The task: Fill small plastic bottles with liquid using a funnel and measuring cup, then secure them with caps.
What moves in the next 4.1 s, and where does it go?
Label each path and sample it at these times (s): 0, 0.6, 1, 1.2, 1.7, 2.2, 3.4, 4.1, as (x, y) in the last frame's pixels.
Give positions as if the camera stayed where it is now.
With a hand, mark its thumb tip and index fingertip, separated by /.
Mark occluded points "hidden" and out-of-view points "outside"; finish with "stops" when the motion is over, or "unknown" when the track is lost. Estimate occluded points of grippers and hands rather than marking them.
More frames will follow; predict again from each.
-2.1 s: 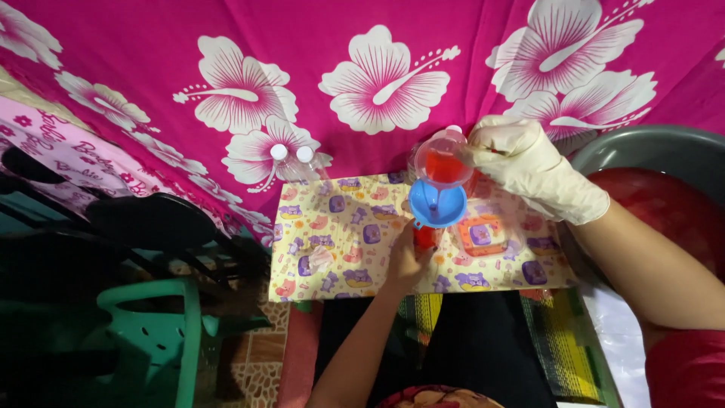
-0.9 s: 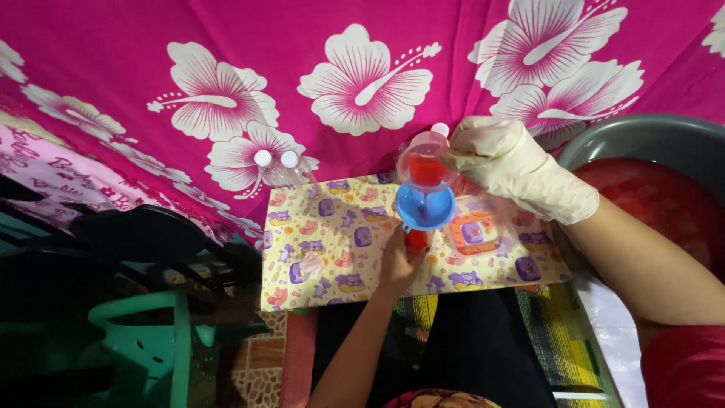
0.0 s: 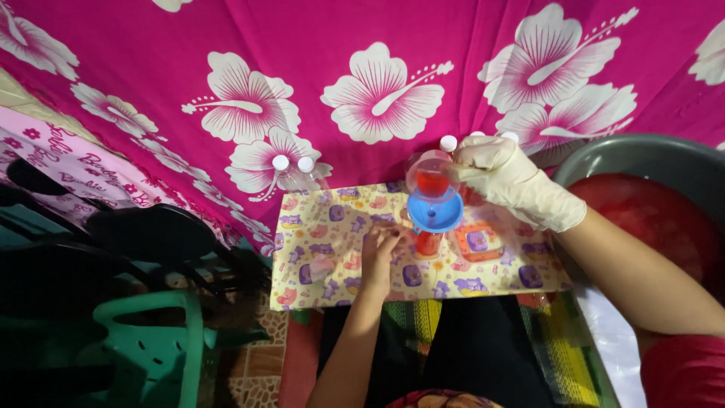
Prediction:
clear pink measuring cup: (432, 175) (447, 169) (449, 172) (454, 171) stops
blue plastic funnel: (435, 210) (442, 199) (444, 199) (446, 198) (447, 196) stops
left hand: (401, 231)/(396, 225) (430, 219)/(431, 217) (433, 218)/(435, 217) (438, 220)/(437, 218) (436, 218)/(435, 216) (440, 222)/(431, 212) (450, 248)/(426, 211) (443, 222)/(434, 218)
right hand: (442, 169)/(462, 181) (455, 163)/(478, 179) (458, 165)/(478, 177) (466, 163)/(483, 174) (466, 161)/(487, 174) (462, 166)/(481, 179) (469, 169)/(488, 182) (472, 172)/(489, 185)

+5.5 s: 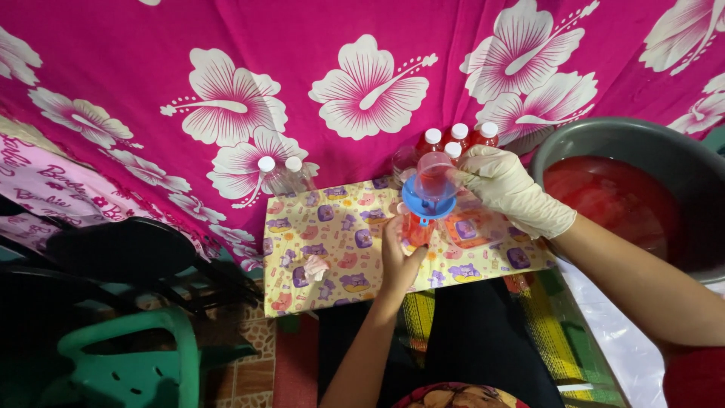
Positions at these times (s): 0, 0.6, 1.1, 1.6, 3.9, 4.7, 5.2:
clear pink measuring cup: (435, 175) (439, 169) (444, 151) (455, 109) (461, 67) stops
right hand: (447, 176)/(461, 186) (453, 171)/(467, 178) (459, 153)/(477, 164) (494, 116)/(509, 134) (505, 81)/(518, 104) (499, 85)/(523, 74) (549, 77)/(514, 88)

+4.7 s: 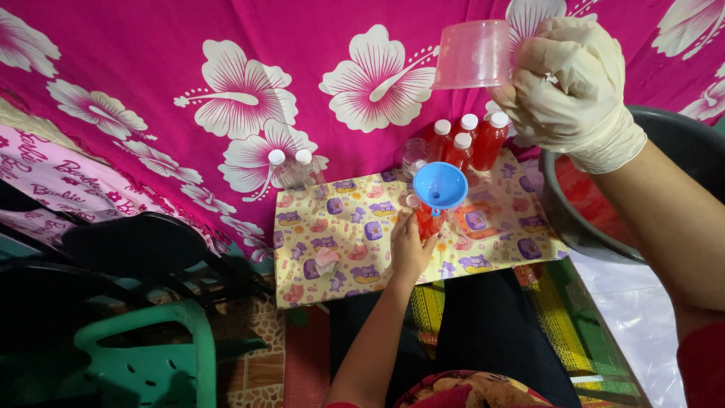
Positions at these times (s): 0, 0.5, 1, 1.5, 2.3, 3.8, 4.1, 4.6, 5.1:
clear pink measuring cup: (473, 54) (474, 58) (466, 115) (457, 153) (451, 170) (619, 169) (625, 170) (624, 171) (593, 192)
left hand: (438, 235)/(417, 211) (438, 235)/(418, 212) (440, 236)/(418, 213) (441, 239)/(419, 215) (438, 241)/(418, 217) (423, 256)/(405, 231) stops
right hand: (510, 72)/(536, 60) (560, 65)/(524, 77) (501, 134)/(503, 133) (482, 163)/(489, 157) (459, 188)/(471, 186) (641, 170)/(645, 187) (642, 168)/(654, 192) (631, 186)/(624, 175) (594, 199)/(597, 199)

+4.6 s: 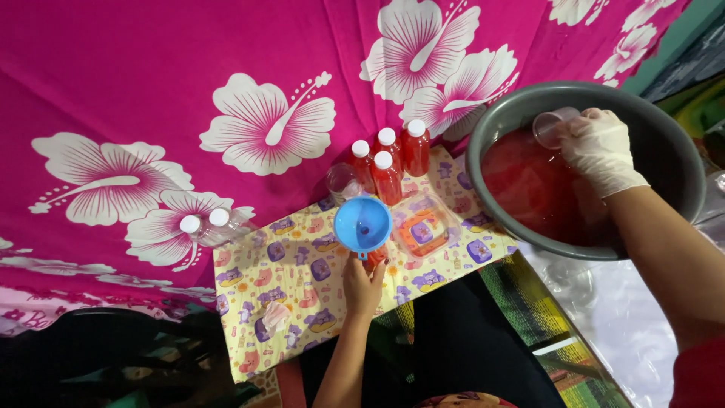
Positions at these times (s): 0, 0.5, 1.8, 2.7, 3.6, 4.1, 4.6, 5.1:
clear pink measuring cup: (555, 128) (530, 156) (518, 179) (558, 140) stops
left hand: (384, 263)/(364, 243) (387, 261)/(366, 241) (385, 259)/(364, 240) (384, 258)/(366, 236) (362, 245)/(364, 243) (348, 240)/(353, 239) stops
right hand: (565, 142)/(556, 131) (533, 162)/(536, 162) (527, 169)/(533, 177) (579, 132)/(589, 152) (577, 127)/(585, 145) (575, 132)/(586, 148) (580, 129)/(590, 149) (582, 132)/(588, 151)

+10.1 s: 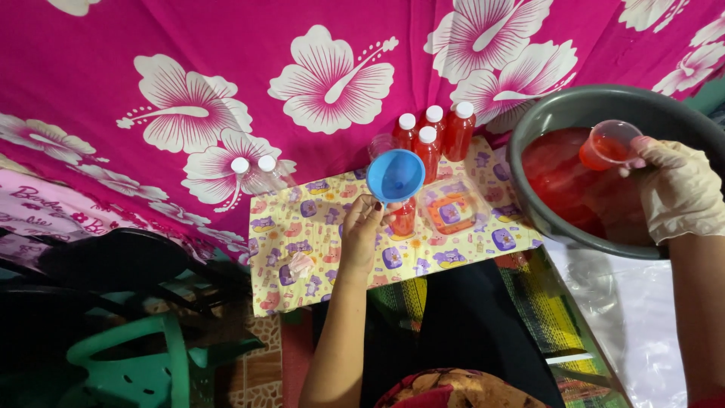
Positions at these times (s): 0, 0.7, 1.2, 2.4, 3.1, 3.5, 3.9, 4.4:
clear pink measuring cup: (611, 145) (541, 108) (409, 124) (388, 125) (393, 125) (393, 127) (392, 137) (393, 134)
right hand: (634, 137)/(635, 148) (565, 94)/(571, 117) (425, 110)/(434, 123) (399, 116)/(417, 135) (406, 117)/(425, 137) (402, 114)/(419, 136) (409, 130)/(424, 144) (406, 126)/(420, 139)

